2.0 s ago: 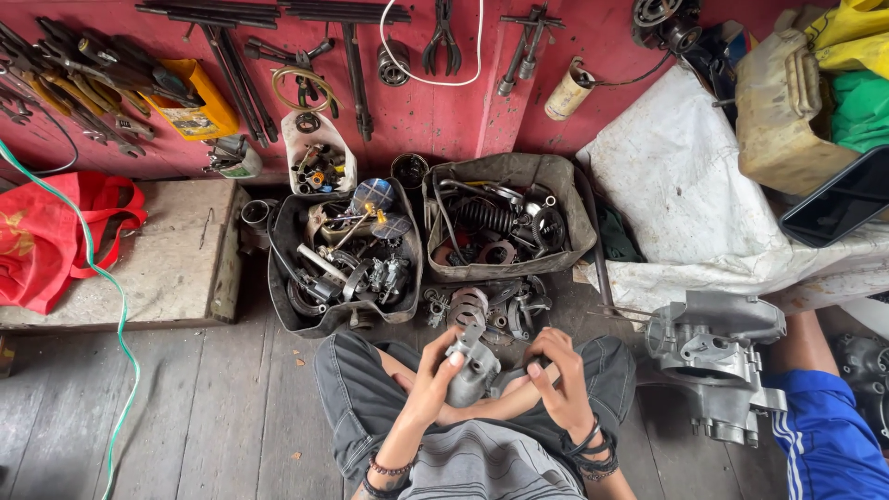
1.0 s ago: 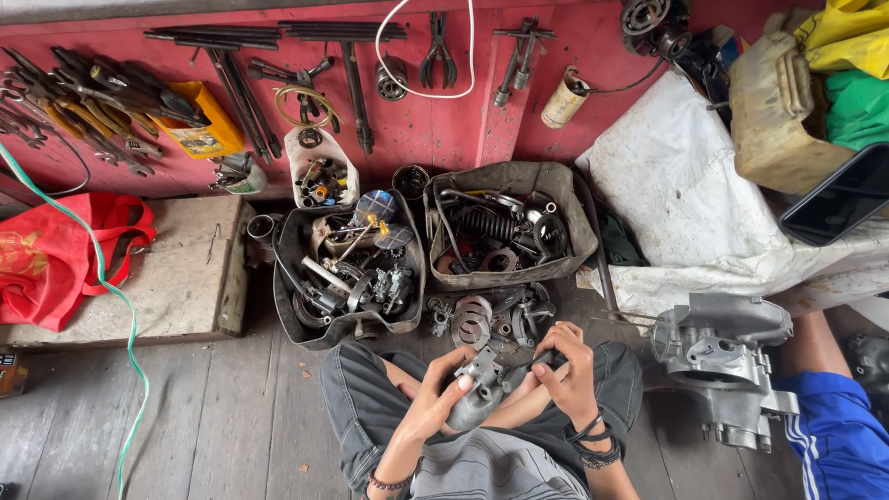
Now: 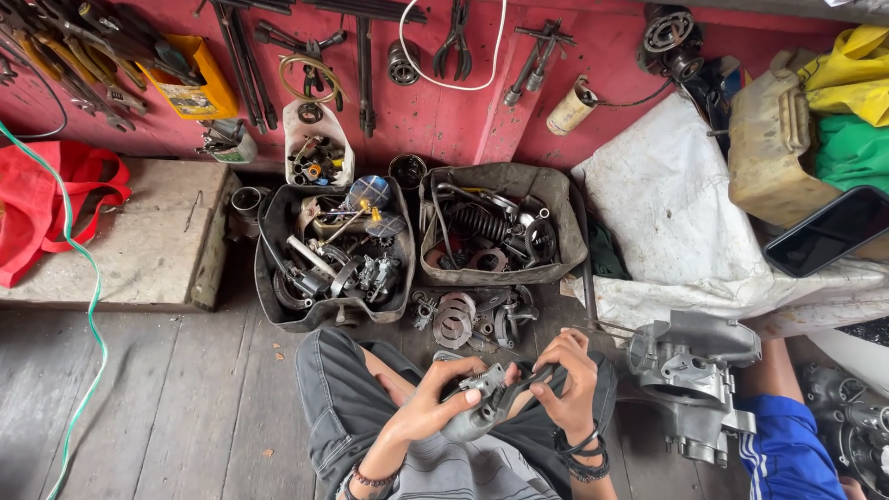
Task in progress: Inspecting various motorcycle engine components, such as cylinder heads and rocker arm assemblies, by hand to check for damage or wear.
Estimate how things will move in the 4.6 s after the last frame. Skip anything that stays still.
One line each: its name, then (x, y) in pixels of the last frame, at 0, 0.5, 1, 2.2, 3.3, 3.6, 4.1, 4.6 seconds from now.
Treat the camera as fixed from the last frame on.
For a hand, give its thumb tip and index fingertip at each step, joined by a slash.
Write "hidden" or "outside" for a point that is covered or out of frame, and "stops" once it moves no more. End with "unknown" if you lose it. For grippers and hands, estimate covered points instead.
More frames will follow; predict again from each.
small black cleaning brush: (528, 383) (540, 385) (522, 413) (518, 420) (531, 406) (519, 413) (528, 395) (517, 406)
left hand: (481, 389)/(481, 391) (501, 393)/(495, 390) (489, 385)/(487, 382) (470, 390)/(475, 399) (485, 403)/(488, 395) (466, 384)/(472, 382) (479, 402)/(487, 395) (454, 385)/(465, 374)
right hand: (535, 387)/(536, 375) (549, 387)/(545, 379) (535, 417)/(534, 399) (523, 434)/(534, 408) (544, 412)/(539, 394) (528, 420)/(530, 401) (531, 402)/(535, 386) (522, 414)/(531, 395)

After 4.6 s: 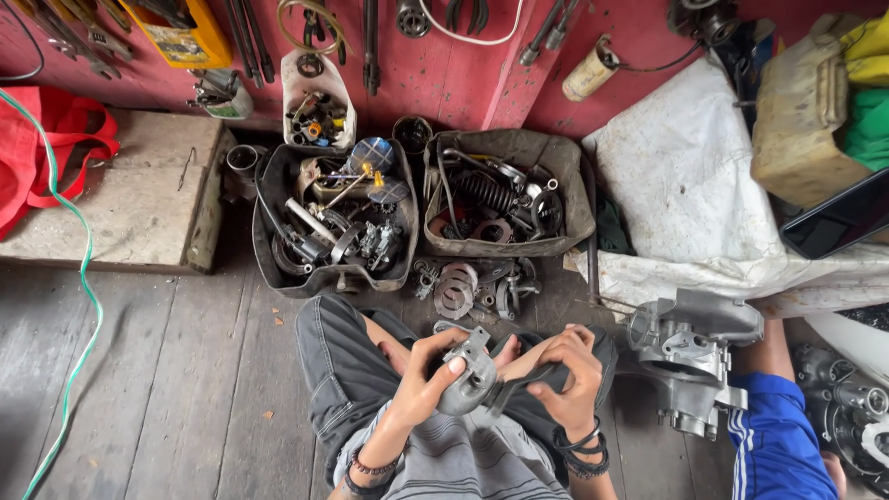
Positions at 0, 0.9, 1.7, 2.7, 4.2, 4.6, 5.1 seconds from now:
grey metal engine part with round plate and spring: (468, 375) (474, 369) (470, 378) (455, 352) (500, 332) (473, 328) (447, 338)
small black cleaning brush: (525, 381) (523, 383) (531, 370) (517, 370) (534, 391) (511, 399) (502, 404)
left hand: (463, 358)/(473, 347) (471, 349)/(471, 350) (470, 362)/(479, 348) (458, 352)/(453, 339) (511, 345)/(488, 327) (494, 337)/(466, 304) (475, 353)/(454, 309)
right hand: (532, 389)/(538, 369) (531, 391)/(538, 373) (542, 375)/(543, 362) (533, 379)/(510, 403) (538, 406)/(520, 440) (514, 406)/(506, 443) (504, 405)/(497, 443)

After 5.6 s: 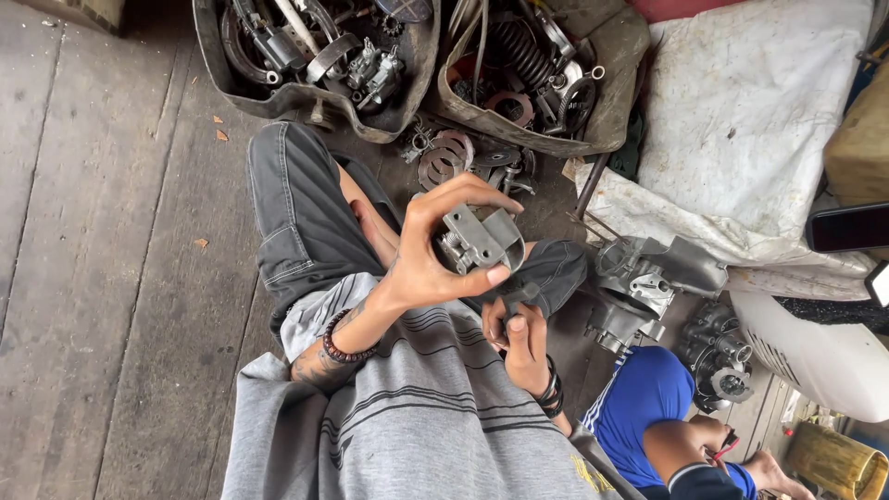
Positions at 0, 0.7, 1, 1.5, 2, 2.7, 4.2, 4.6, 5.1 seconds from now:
grey metal engine part with round plate and spring: (481, 243) (527, 250) (542, 252) (521, 236) (490, 226) (485, 226) (505, 225) (491, 223) (475, 226)
small black cleaning brush: (511, 308) (535, 305) (529, 295) (502, 284) (514, 292) (536, 279) (508, 298) (506, 274) (488, 295)
left hand: (513, 275)/(517, 207) (554, 274)/(552, 212) (564, 283)/(545, 210) (543, 265)/(523, 183) (454, 198)/(493, 157) (526, 267)/(508, 170) (558, 256)/(517, 195) (539, 250)/(496, 198) (523, 249)/(480, 195)
right hand: (520, 312)/(491, 338) (543, 314)/(511, 337) (536, 305)/(507, 332) (514, 299)/(489, 326) (521, 317)/(492, 319) (545, 310)/(541, 271) (520, 313)/(501, 284) (522, 294)/(500, 262) (500, 313)/(479, 286)

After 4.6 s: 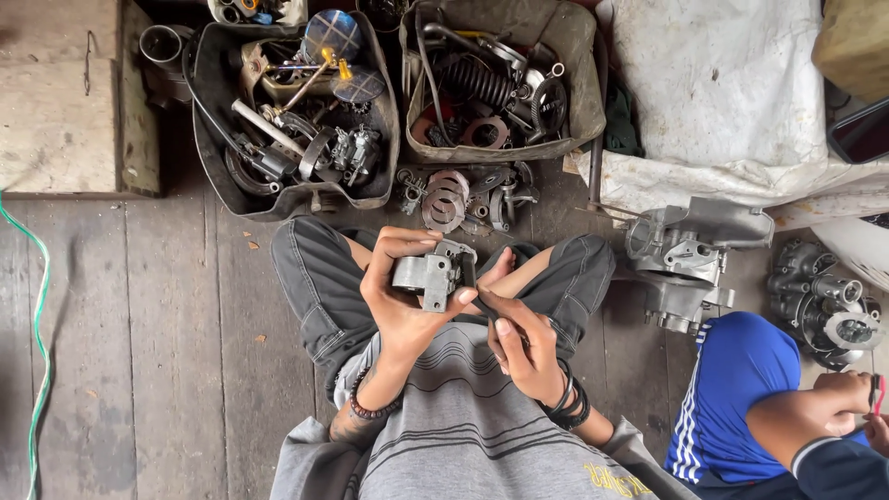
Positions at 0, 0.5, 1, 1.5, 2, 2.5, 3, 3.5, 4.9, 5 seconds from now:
grey metal engine part with round plate and spring: (432, 275) (408, 286) (440, 278) (452, 281) (423, 277) (414, 286) (448, 291) (456, 287) (435, 277) (433, 274)
small black cleaning brush: (486, 306) (477, 330) (493, 325) (497, 318) (474, 329) (470, 326) (500, 301) (501, 303) (495, 332) (494, 334)
left hand: (480, 286)/(433, 251) (451, 295)/(411, 257) (492, 297)/(442, 248) (507, 299)/(451, 252) (475, 291)/(419, 250) (466, 306)/(414, 259) (505, 316)/(452, 265) (508, 316)/(457, 260) (436, 283)/(434, 234) (439, 280)/(430, 233)
right hand: (506, 320)/(477, 296) (490, 344)/(468, 323) (512, 337)/(486, 317) (515, 332)/(489, 308) (500, 345)/(473, 326) (498, 343)/(471, 325) (516, 313)/(496, 294) (515, 316)/(499, 299) (494, 338)/(489, 318) (496, 340)/(489, 322)

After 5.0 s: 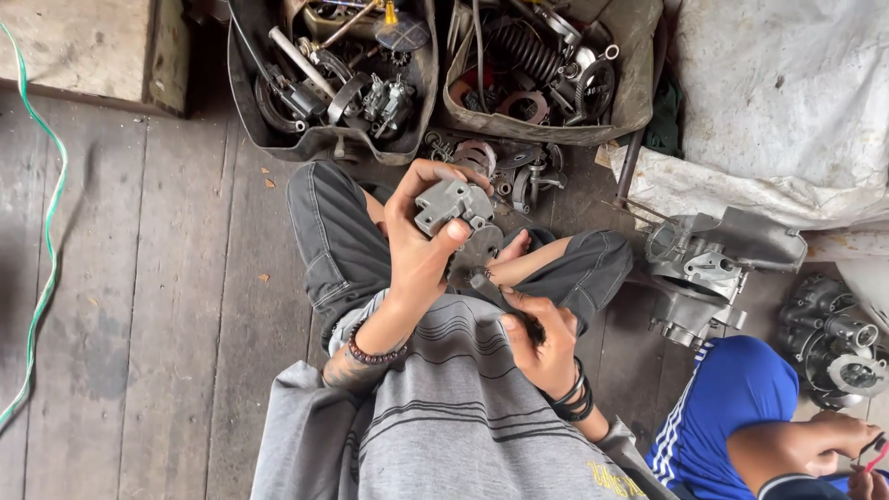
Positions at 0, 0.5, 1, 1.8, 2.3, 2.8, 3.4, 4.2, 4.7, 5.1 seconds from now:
grey metal engine part with round plate and spring: (458, 224) (463, 229) (467, 231) (442, 217) (438, 239) (470, 245) (485, 247) (466, 235) (464, 234) (457, 232)
small black cleaning brush: (504, 303) (521, 289) (522, 291) (544, 272) (541, 270) (555, 272) (518, 299) (514, 296) (512, 298) (511, 290)
left hand: (466, 227)/(461, 182) (473, 234)/(458, 182) (486, 249)/(467, 189) (432, 211)/(436, 172) (386, 192)/(461, 173) (440, 183)/(486, 187) (438, 200)/(481, 210) (402, 205)/(448, 201) (392, 204)/(442, 197) (378, 205)/(432, 196)
right hand: (505, 309)/(501, 290) (517, 296)/(513, 283) (519, 297)/(514, 280) (548, 280)/(545, 267) (536, 274)/(531, 260) (542, 270)/(546, 257) (535, 317)/(506, 320) (527, 312)/(494, 310) (522, 315)/(491, 312) (528, 305)/(493, 305)

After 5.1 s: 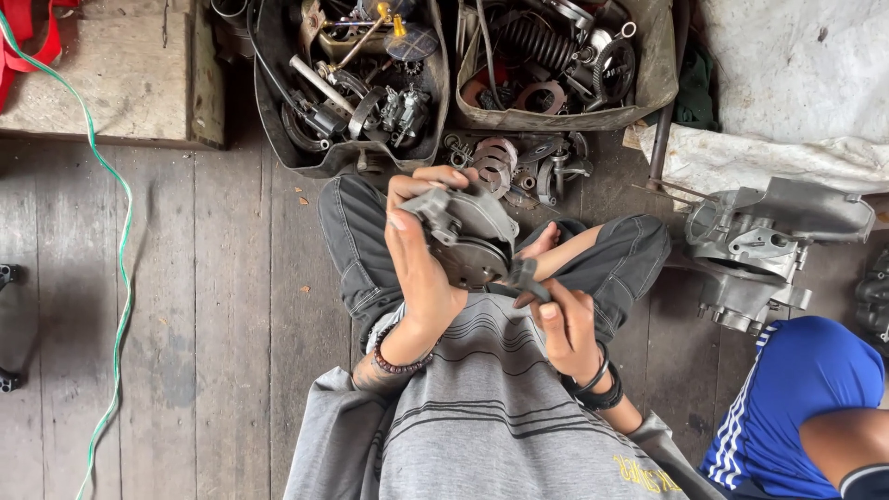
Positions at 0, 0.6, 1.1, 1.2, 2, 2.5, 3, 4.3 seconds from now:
grey metal engine part with round plate and spring: (463, 236) (464, 251) (455, 249) (462, 249) (486, 239) (465, 269) (449, 304) (461, 364)
small black cleaning brush: (533, 287) (591, 279) (592, 253) (634, 264) (542, 269) (510, 283) (503, 314) (506, 351)
left hand: (383, 218)/(437, 204) (437, 266)/(468, 229) (418, 255)/(459, 221) (432, 249)/(472, 222) (434, 187)/(476, 184) (454, 258)/(466, 249) (427, 279)/(459, 266) (438, 342)/(467, 314)
right hand: (551, 302)/(517, 304) (596, 292)/(591, 279) (591, 272)/(584, 256) (609, 275)/(615, 251) (530, 271)/(533, 253) (507, 290)/(510, 286) (504, 328)/(505, 331) (515, 372)/(502, 373)

